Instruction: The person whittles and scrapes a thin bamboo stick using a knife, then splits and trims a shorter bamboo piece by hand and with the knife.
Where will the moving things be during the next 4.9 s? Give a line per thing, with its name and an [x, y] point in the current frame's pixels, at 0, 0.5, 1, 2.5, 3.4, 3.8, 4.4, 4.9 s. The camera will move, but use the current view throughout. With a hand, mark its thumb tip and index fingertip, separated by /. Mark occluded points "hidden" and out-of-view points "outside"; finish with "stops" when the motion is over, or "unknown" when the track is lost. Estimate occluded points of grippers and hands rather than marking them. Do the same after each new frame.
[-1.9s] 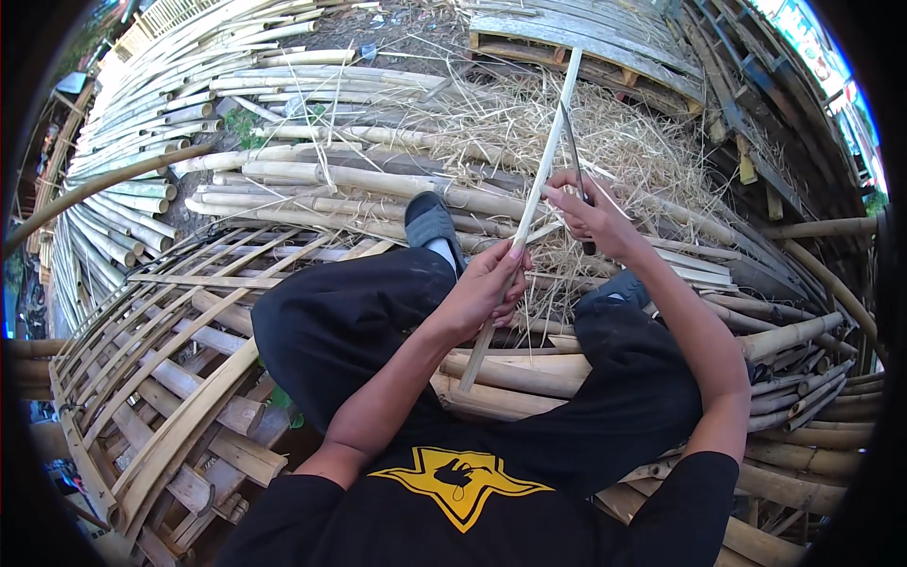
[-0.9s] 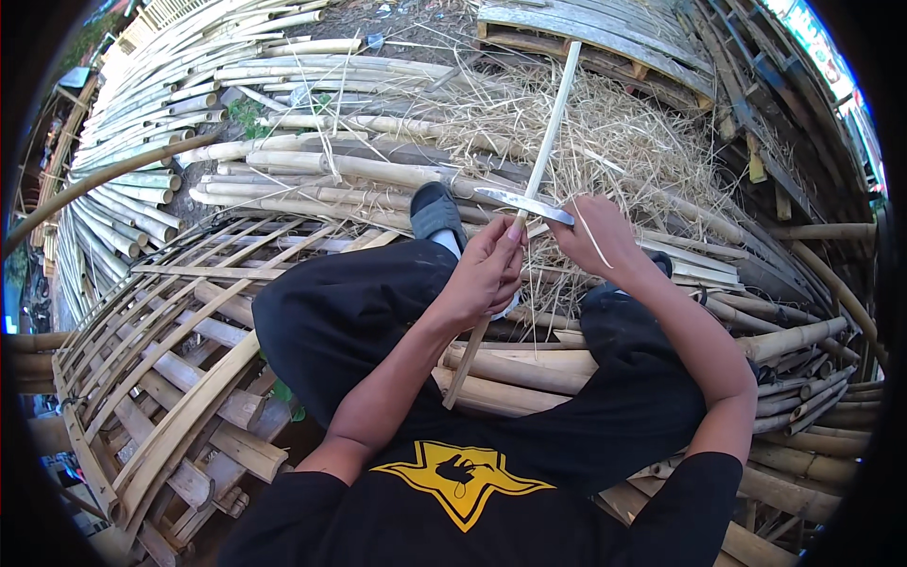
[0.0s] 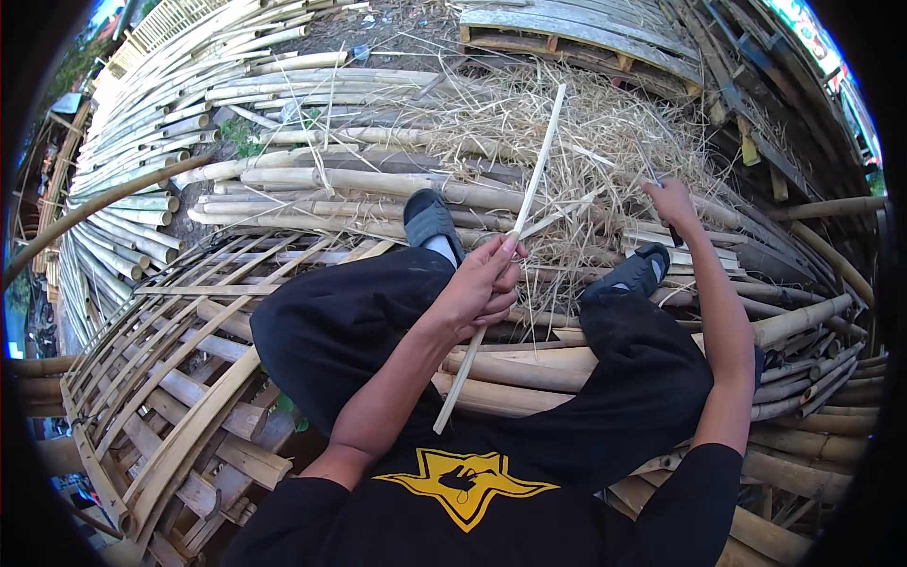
steel knife with dark handle: [658, 187] [540, 214] [653, 155] [681, 136] [569, 180] [523, 202] [520, 215] [593, 167]
left hand: [511, 241]/[525, 256] [516, 246]/[519, 261] [515, 246]/[521, 264] [499, 234]/[505, 255] [516, 234]/[527, 251] [509, 227]/[520, 239] [512, 230]/[519, 231] [518, 239]/[527, 244]
right hand: [647, 183]/[662, 200] [559, 213]/[569, 215] [649, 164]/[659, 178] [667, 126]/[671, 144] [544, 186]/[556, 202] [540, 218]/[553, 216] [541, 223]/[552, 221] [602, 179]/[612, 196]

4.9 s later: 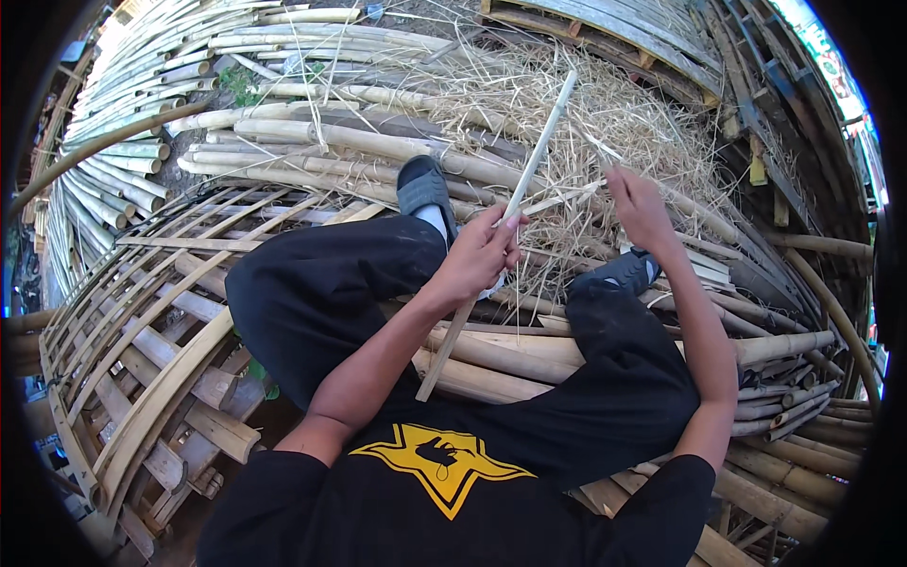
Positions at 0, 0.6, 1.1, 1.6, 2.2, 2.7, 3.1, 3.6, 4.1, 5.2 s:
thin bamboo stick: [507, 220] [496, 227] [505, 219] [513, 233] [502, 230] [499, 228] [496, 232] [496, 239] [505, 230] [501, 242]
steel knife with dark handle: [607, 159] [579, 151] [609, 148] [557, 156] [538, 192] [611, 143] [560, 169] [667, 136] [638, 150] [560, 161]
left hand: [519, 221]/[528, 227] [506, 230]/[504, 240] [510, 221]/[517, 236] [526, 219]/[536, 233] [517, 216]/[520, 228] [516, 214]/[518, 224] [511, 222]/[507, 226] [506, 234]/[500, 246] [521, 214]/[528, 225] [527, 222]/[534, 238]
right hand: [614, 173]/[621, 192] [611, 167]/[622, 175] [605, 157]/[598, 181] [547, 177]/[554, 203] [560, 196]/[573, 197] [631, 164]/[632, 180] [575, 191]/[590, 191] [682, 162]/[690, 169] [615, 160]/[624, 186] [590, 179]/[599, 180]

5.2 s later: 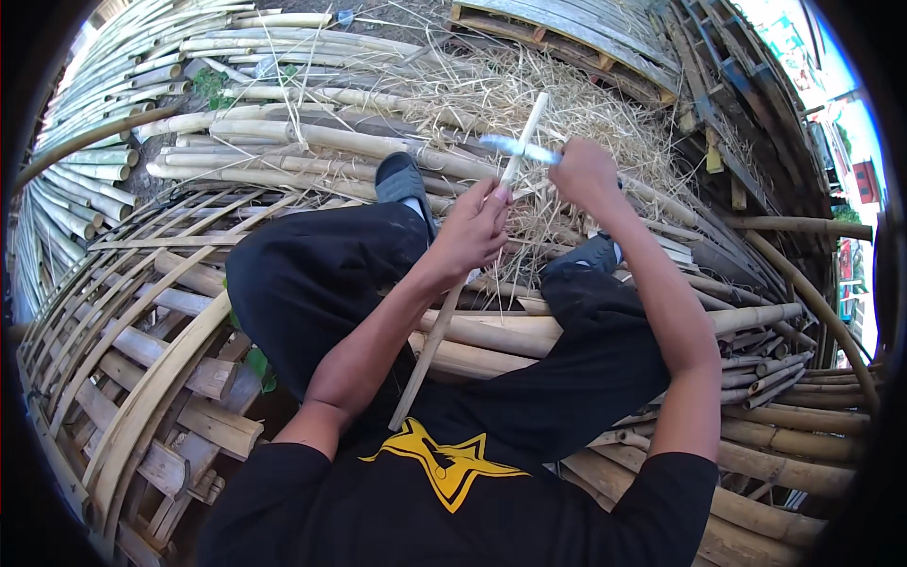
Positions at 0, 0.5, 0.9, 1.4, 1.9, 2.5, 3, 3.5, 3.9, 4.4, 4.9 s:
thin bamboo stick: [492, 220] [488, 220] [493, 224] [489, 225] [487, 225] [499, 216] [505, 224] [499, 223] [514, 231] [497, 207] [496, 213]
steel knife with dark handle: [536, 152] [583, 152] [522, 178] [629, 155] [539, 155] [532, 182] [632, 139] [602, 145] [618, 133] [532, 185] [581, 146]
left hand: [516, 200]/[521, 215] [509, 197]/[516, 206] [509, 201]/[508, 201] [510, 197]/[512, 203] [510, 210]/[508, 207] [511, 207]/[504, 203] [512, 216]/[506, 213] [521, 205]/[522, 214] [532, 234]/[516, 231] [498, 217]/[489, 220] [486, 231]/[483, 224]
right hand: [563, 167]/[571, 168] [580, 176]/[601, 191] [544, 193]/[554, 191] [629, 171]/[638, 179] [578, 175]/[586, 175] [551, 194]/[563, 199] [630, 154]/[638, 155] [573, 144]/[580, 172] [585, 127]/[589, 150] [544, 198]/[559, 209] [604, 170]/[609, 172]

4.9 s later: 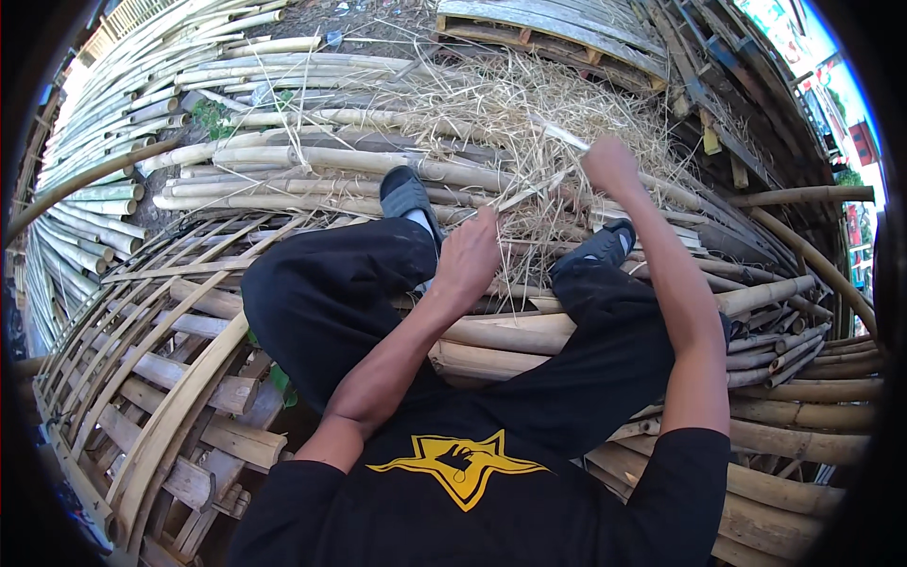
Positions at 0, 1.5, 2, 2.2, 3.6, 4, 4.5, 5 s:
steel knife with dark handle: [571, 140] [612, 141] [652, 127] [638, 140] [498, 183] [625, 142] [499, 196] [515, 178]
left hand: [486, 234]/[483, 228] [510, 210]/[505, 237] [506, 220]/[498, 249] [508, 209]/[506, 237] [497, 196]/[504, 202] [500, 194]/[509, 202] [497, 207]/[502, 214] [502, 192]/[514, 194]
right hand: [596, 161]/[601, 162] [611, 146]/[615, 161] [647, 139]/[655, 154] [640, 140]/[638, 157] [526, 187]/[538, 187] [620, 143]/[622, 165] [525, 206]/[536, 210] [535, 179]/[550, 178]

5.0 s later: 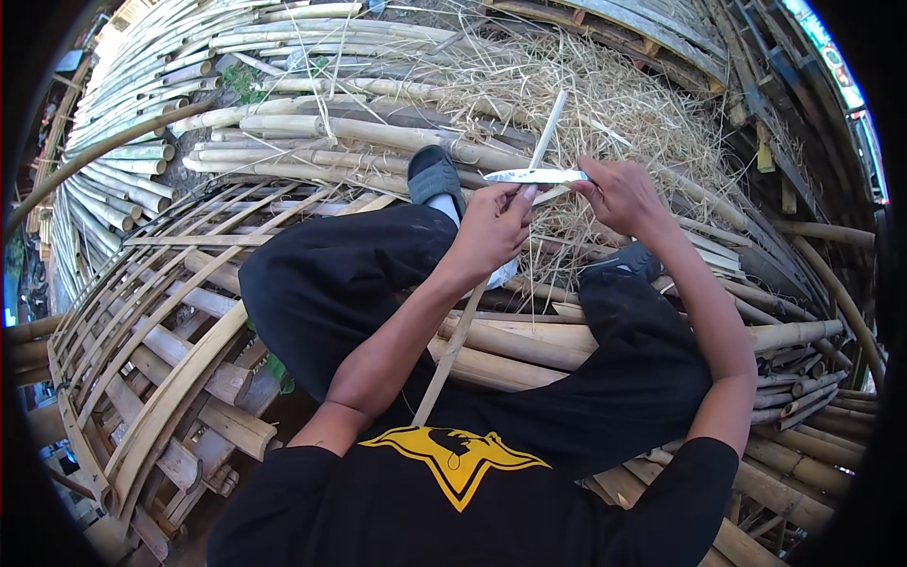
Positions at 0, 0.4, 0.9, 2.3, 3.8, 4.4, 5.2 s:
thin bamboo stick: [507, 230] [512, 227] [507, 225] [496, 225] [518, 242] [521, 230] [524, 222]
steel knife with dark handle: [553, 176] [684, 123] [555, 150] [555, 151] [657, 111] [619, 109] [560, 190]
left hand: [534, 192]/[547, 195] [537, 186]/[555, 186] [534, 174]/[544, 189] [527, 175]/[534, 176] [541, 193]/[550, 202] [551, 194]/[561, 199] [549, 202]/[556, 208]
right hand: [575, 180]/[591, 180] [679, 120]/[678, 140] [569, 170]/[583, 179] [564, 166]/[593, 177] [643, 128]/[650, 133] [571, 117]/[580, 139] [578, 206]/[590, 208]

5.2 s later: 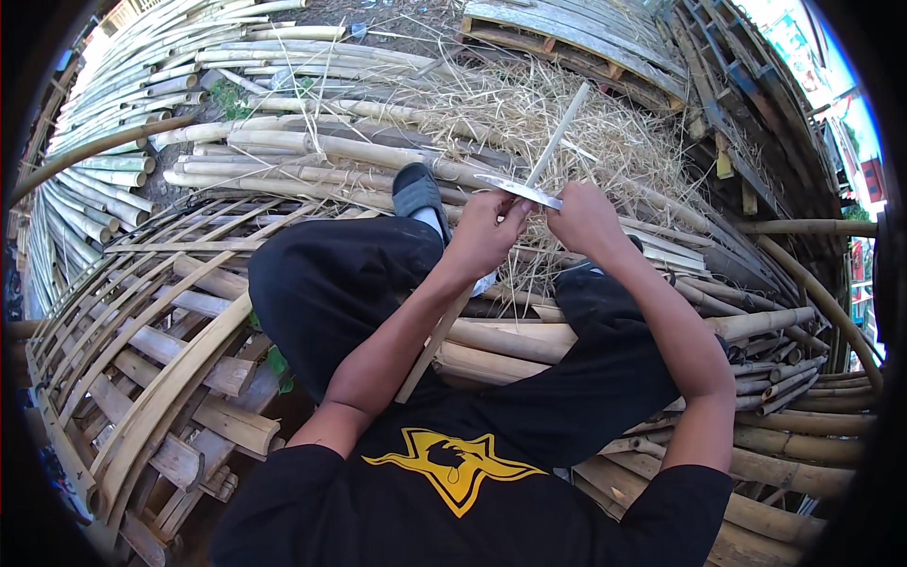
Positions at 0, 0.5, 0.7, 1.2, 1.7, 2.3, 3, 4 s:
thin bamboo stick: [507, 221] [497, 232] [491, 226] [491, 231] [493, 229] [501, 235] [490, 224] [491, 227]
steel knife with dark handle: [536, 196] [672, 148] [614, 144] [517, 188] [650, 150] [518, 186] [537, 190] [643, 149]
left hand: [529, 202]/[534, 208] [523, 211]/[533, 220] [512, 194]/[527, 200] [512, 195]/[519, 200] [517, 195]/[531, 198] [513, 199]/[526, 206] stops
right hand: [552, 208]/[562, 210] [664, 169]/[673, 174] [605, 167]/[622, 177] [540, 203]/[553, 202] [644, 167]/[652, 174] [552, 198]/[561, 198] [558, 208]/[570, 211] [636, 165]/[645, 180]

